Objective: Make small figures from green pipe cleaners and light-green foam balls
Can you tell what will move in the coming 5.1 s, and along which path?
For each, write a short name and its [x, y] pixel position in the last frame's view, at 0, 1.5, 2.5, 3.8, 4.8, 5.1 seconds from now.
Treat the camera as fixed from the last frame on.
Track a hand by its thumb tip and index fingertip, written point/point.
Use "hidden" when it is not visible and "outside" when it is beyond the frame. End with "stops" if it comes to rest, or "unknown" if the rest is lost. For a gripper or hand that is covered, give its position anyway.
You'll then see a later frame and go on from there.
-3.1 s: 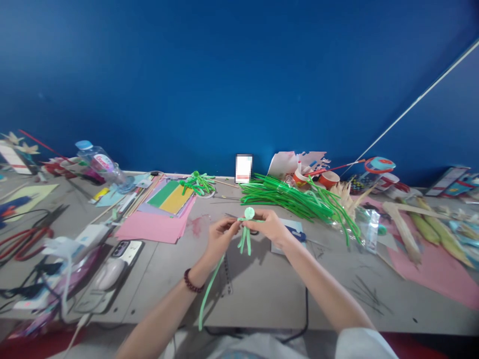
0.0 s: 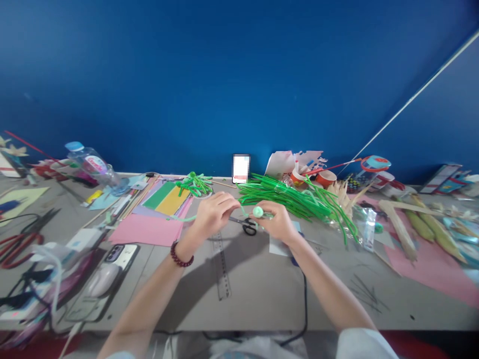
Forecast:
left hand: [237, 206]/[239, 208] [244, 213]/[246, 217] [241, 209]/[245, 212] [245, 210]/[248, 211] [246, 212]/[249, 210] [244, 214]/[247, 214]
right hand: [251, 214]/[253, 217] [258, 205]/[258, 204] [257, 212]/[257, 211] [255, 208]/[256, 209] [251, 214]/[247, 207] [250, 216]/[250, 215]

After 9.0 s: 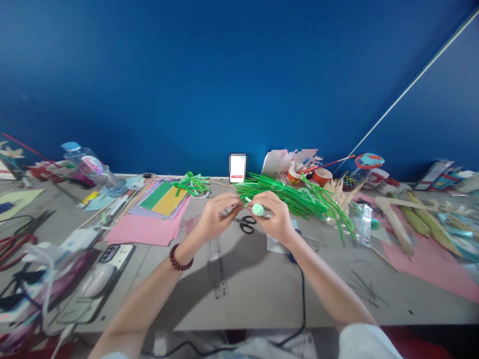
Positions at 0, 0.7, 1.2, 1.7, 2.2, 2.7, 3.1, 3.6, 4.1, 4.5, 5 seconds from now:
left hand: [242, 208]/[245, 209] [239, 205]/[241, 205] [237, 206]/[240, 207] [237, 205]/[240, 206] [236, 207]/[239, 207] [239, 209]/[236, 209] [236, 211]/[236, 213] [235, 210]/[235, 213] [236, 211]/[234, 216] [235, 211]/[235, 215] [235, 213]/[238, 217]

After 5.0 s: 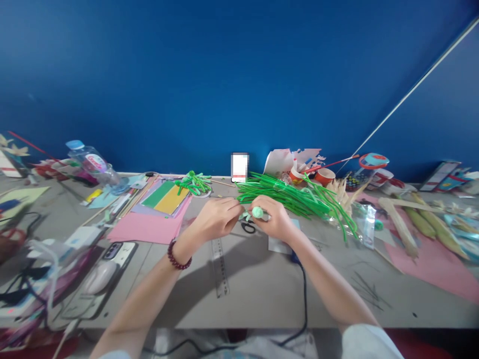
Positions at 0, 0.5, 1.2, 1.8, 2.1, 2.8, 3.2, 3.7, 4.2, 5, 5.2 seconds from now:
left hand: [237, 212]/[240, 216] [236, 212]/[239, 217] [244, 209]/[246, 203] [245, 204]/[245, 201] [245, 206]/[245, 206] [237, 208]/[246, 208] [244, 206]/[245, 206] [244, 210]/[249, 211] [236, 207]/[242, 209] [244, 209]/[246, 212] [243, 209]/[242, 214]
right hand: [253, 215]/[251, 215] [253, 215]/[251, 216] [252, 207]/[254, 208] [252, 203]/[254, 202] [251, 206]/[251, 205] [251, 211]/[251, 212] [256, 202]/[255, 204] [254, 203]/[253, 205] [253, 210]/[247, 212] [255, 202]/[254, 203] [255, 203]/[252, 205]

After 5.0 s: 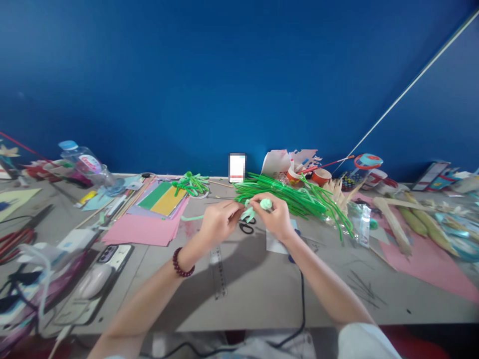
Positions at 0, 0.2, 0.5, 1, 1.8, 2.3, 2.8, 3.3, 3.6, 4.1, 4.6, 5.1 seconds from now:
light-green pipe cleaner figure with foam ball head: [257, 208] [257, 207] [256, 213] [257, 212] [258, 217] [260, 209] [260, 211] [262, 211] [263, 207] [263, 220] [258, 215] [263, 209]
left hand: [242, 210]/[244, 213] [241, 210]/[240, 215] [236, 206]/[239, 210] [241, 209]/[242, 214] [232, 206]/[235, 210] [242, 213]/[243, 216] [234, 205]/[235, 208] [242, 211]/[244, 215] [243, 214]/[243, 218] [234, 205]/[239, 209] [238, 213]/[241, 220] [235, 209]/[236, 213]
right hand: [252, 202]/[252, 204] [252, 203]/[250, 206] [250, 212]/[246, 213] [250, 207]/[251, 210] [249, 216]/[247, 217] [255, 202]/[254, 203] [252, 209]/[250, 210] [255, 206]/[256, 208] [259, 201]/[256, 204] [253, 218]/[254, 218] [250, 210]/[251, 212] [256, 207]/[252, 209]

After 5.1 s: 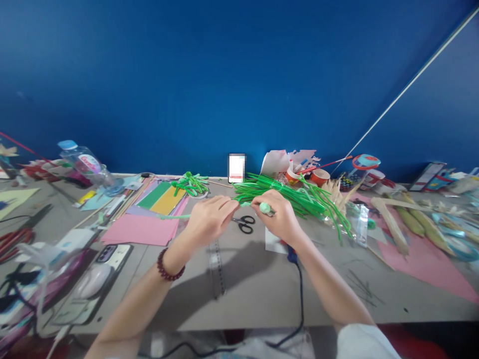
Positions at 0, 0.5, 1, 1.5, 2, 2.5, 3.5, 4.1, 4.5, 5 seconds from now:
light-green pipe cleaner figure with foam ball head: [261, 208] [255, 219] [255, 211] [253, 218] [246, 208] [245, 207] [245, 199] [244, 200] [240, 201] [246, 212]
left hand: [233, 209]/[235, 212] [237, 209]/[241, 215] [243, 209]/[243, 212] [245, 207]/[245, 211] [239, 201]/[240, 202] [239, 202]/[238, 203] [239, 199]/[237, 197] [239, 199]/[238, 203] [237, 198]/[235, 202] [247, 209]/[243, 216]
right hand: [254, 207]/[251, 209] [248, 220]/[248, 223] [250, 201]/[249, 202] [261, 188]/[247, 200] [253, 197]/[252, 199] [250, 202]/[249, 200] [254, 201]/[250, 202] [252, 208]/[246, 209] [247, 210]/[241, 210] [245, 206]/[244, 202]

